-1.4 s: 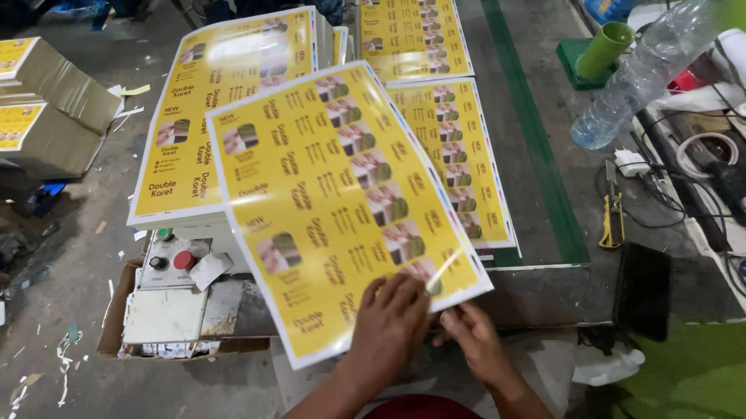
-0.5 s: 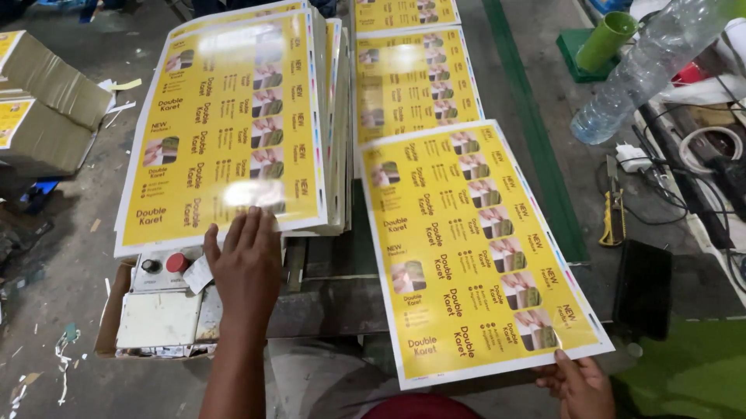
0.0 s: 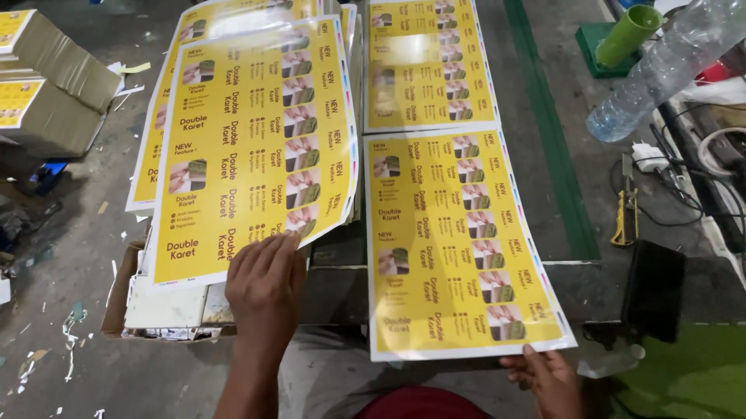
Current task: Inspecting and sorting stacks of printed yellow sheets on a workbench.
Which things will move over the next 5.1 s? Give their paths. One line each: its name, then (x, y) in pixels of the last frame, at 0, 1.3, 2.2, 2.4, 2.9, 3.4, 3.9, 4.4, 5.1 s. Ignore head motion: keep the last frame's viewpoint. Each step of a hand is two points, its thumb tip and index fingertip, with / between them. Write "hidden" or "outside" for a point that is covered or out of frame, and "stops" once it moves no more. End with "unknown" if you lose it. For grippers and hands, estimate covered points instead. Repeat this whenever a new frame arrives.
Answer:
yellow printed sheet: (457, 239) (430, 62) stops
yellow printed sheet: (256, 145) (380, 246) (467, 243) (453, 238) (443, 209) outside stops
yellow printed sheet: hidden (220, 96) (243, 132) (258, 145) (252, 166) (316, 199) (362, 200) (415, 203) (426, 195)
yellow printed sheet: hidden hidden hidden hidden hidden (225, 60) (225, 60) (225, 60) (204, 91)
left hand: (296, 249)/(293, 237) (400, 306)/(395, 277) (285, 230)/(280, 214) (301, 248)/(297, 232) (305, 260)/(302, 248) (398, 295)/(396, 274) (449, 299)/(443, 278) (308, 199)/(297, 181) (267, 218)/(265, 201)
right hand: (530, 350)/(523, 343) (495, 320)/(483, 309) (541, 358)/(536, 351) (529, 354)/(523, 350) (506, 287)/(499, 280) (466, 314)/(460, 296) (452, 283)/(441, 275) (510, 296)/(503, 288) (520, 316)/(518, 310)

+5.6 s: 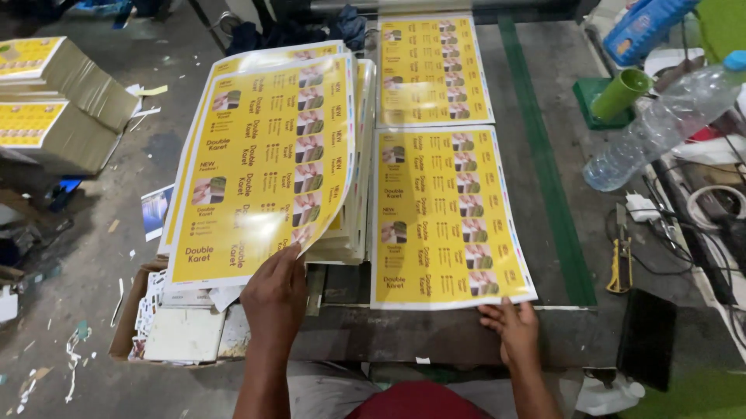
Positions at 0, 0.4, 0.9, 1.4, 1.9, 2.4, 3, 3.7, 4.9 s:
yellow printed sheet: (445, 215) (451, 87) (451, 87) (451, 87) (451, 87) (451, 87) (451, 87) (451, 87) hidden
yellow printed sheet: (266, 163) (328, 195) (393, 217) (454, 241) (453, 250) (446, 217) (442, 52) stops
yellow printed sheet: hidden (252, 145) (252, 145) (252, 145) (272, 164) (275, 169) (357, 216) (454, 246) (448, 203)
yellow printed sheet: hidden hidden hidden hidden hidden hidden (263, 129) (263, 129) (276, 165)
left hand: (296, 262)/(295, 247) (373, 289)/(373, 268) (401, 292)/(387, 257) (320, 261)/(295, 233) (299, 254)/(299, 241) (306, 258)/(303, 250) (425, 311)/(421, 289) (331, 265)/(294, 225) (312, 263)/(309, 249)
right hand: (506, 300)/(504, 292) (474, 313)/(471, 294) (479, 306)/(470, 293) (533, 345)/(525, 334) (518, 356)/(514, 348) (498, 309)/(494, 300) (436, 320)/(427, 299) (531, 345)/(522, 338) (504, 302)/(500, 292)

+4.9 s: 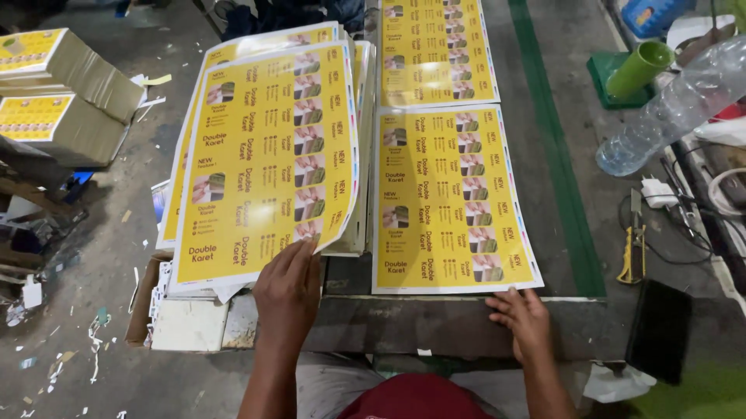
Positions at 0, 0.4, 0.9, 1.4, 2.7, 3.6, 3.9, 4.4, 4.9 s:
yellow printed sheet: (450, 196) (439, 71) (439, 71) (439, 71) (439, 71) (439, 71) (439, 71) hidden hidden
yellow printed sheet: (268, 161) (330, 207) (406, 238) (469, 246) (435, 85) stops
yellow printed sheet: hidden (226, 134) (226, 134) (259, 147) (333, 228) (477, 239) (462, 248) (452, 236) (426, 65)
yellow printed sheet: hidden hidden hidden hidden (227, 138) (227, 138) (256, 146) (273, 171) (296, 201)
left hand: (314, 257)/(310, 243) (410, 297)/(409, 282) (341, 251)/(334, 234) (310, 255)/(304, 238) (420, 305)/(417, 288) (316, 257)/(295, 225) (289, 243)/(285, 227) (309, 254)/(305, 247) (351, 283)/(352, 277)
right hand: (513, 292)/(509, 281) (461, 311)/(454, 287) (516, 315)/(508, 305) (556, 348)/(550, 351) (465, 321)/(460, 294) (564, 340)/(557, 341) (550, 354)/(543, 353) (521, 333)/(516, 328) (503, 323)/(500, 306)

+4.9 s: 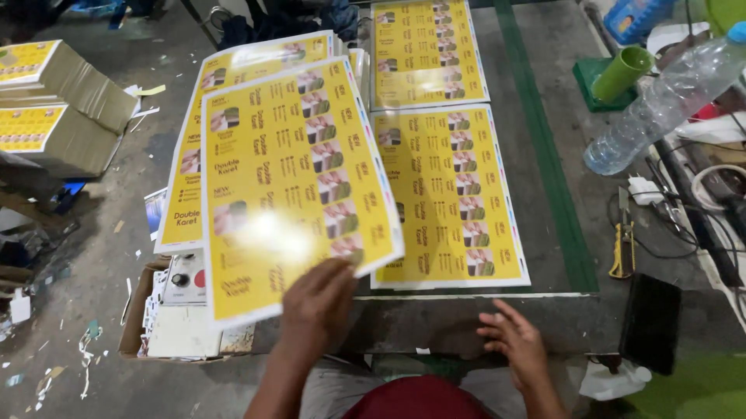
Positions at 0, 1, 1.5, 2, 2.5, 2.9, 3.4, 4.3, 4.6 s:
yellow printed sheet: (297, 189) (456, 242) (465, 243) (439, 215) (422, 46) stops
yellow printed sheet: (198, 128) (198, 128) (258, 150) (269, 159) (306, 195) (361, 213) (448, 238) (450, 230) (443, 206)
yellow printed sheet: hidden hidden hidden hidden (216, 135) (216, 135) (216, 135) (266, 149) (257, 151)
left hand: (350, 278)/(351, 271) (327, 257)/(292, 226) (290, 236)/(285, 223) (314, 254)/(310, 244) (375, 288)/(374, 274) (439, 330)/(434, 297) (322, 249)/(288, 217) (299, 253)/(296, 238) (274, 243)/(272, 232)
right hand: (499, 319)/(496, 303) (545, 342)/(538, 334) (541, 351)/(533, 350) (503, 318)/(501, 311) (485, 315)/(481, 299) (464, 303)/(455, 293) (540, 335)/(533, 327) (509, 331)/(506, 327) (501, 294)/(498, 284)

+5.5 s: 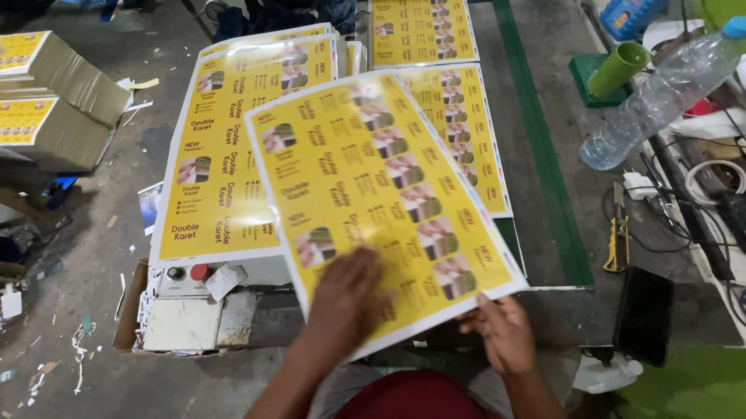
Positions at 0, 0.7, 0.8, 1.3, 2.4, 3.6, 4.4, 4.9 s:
yellow printed sheet: (379, 209) (466, 243) (462, 241) (443, 219) (408, 23) stops
yellow printed sheet: (231, 145) (259, 153) (259, 153) (263, 162) (412, 214) (445, 226) (426, 61) (426, 61)
yellow printed sheet: hidden hidden hidden hidden (243, 144) (262, 155) (336, 194) (437, 204)
left hand: (387, 292)/(380, 264) (293, 258)/(292, 237) (284, 249)/(285, 230) (294, 255)/(292, 234) (334, 254)/(329, 236) (298, 246)/(296, 237) (424, 294)/(416, 271) (340, 278)/(319, 241)
right hand: (484, 300)/(475, 286) (540, 348)/(534, 342) (534, 349)/(529, 344) (502, 317)/(498, 310) (508, 311)/(498, 303) (505, 330)/(500, 327) (446, 299)/(436, 284) (537, 306)/(530, 297)

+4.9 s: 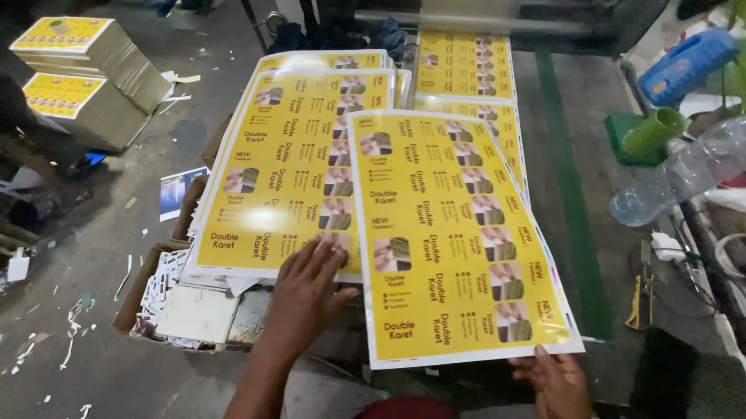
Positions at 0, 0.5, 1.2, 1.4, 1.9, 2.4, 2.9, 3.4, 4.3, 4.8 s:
yellow printed sheet: (455, 233) (481, 270) (481, 249) (482, 230) (510, 105) stops
yellow printed sheet: (291, 169) (320, 147) (340, 152) (331, 155) (389, 205) (424, 244) (487, 272) (469, 270) (480, 205) (480, 205)
yellow printed sheet: hidden hidden hidden hidden (246, 160) (246, 160) (305, 153) (309, 158) (351, 200) (414, 245)
left hand: (355, 292)/(340, 251) (311, 258)/(314, 236) (303, 258)/(305, 245) (287, 247)/(287, 238) (413, 310)/(413, 296) (375, 291)/(372, 270) (320, 270)/(316, 245) (314, 255)/(313, 242) (397, 291)/(397, 281) (382, 295)/(377, 268)
right hand: (540, 351)/(534, 340) (545, 388)/(540, 389) (514, 369)/(509, 363) (510, 338)/(508, 328) (462, 336)/(458, 316) (507, 341)/(503, 325) (551, 386)/(545, 385) (514, 385)/(508, 385) (471, 335)/(467, 315) (508, 341)/(501, 331)

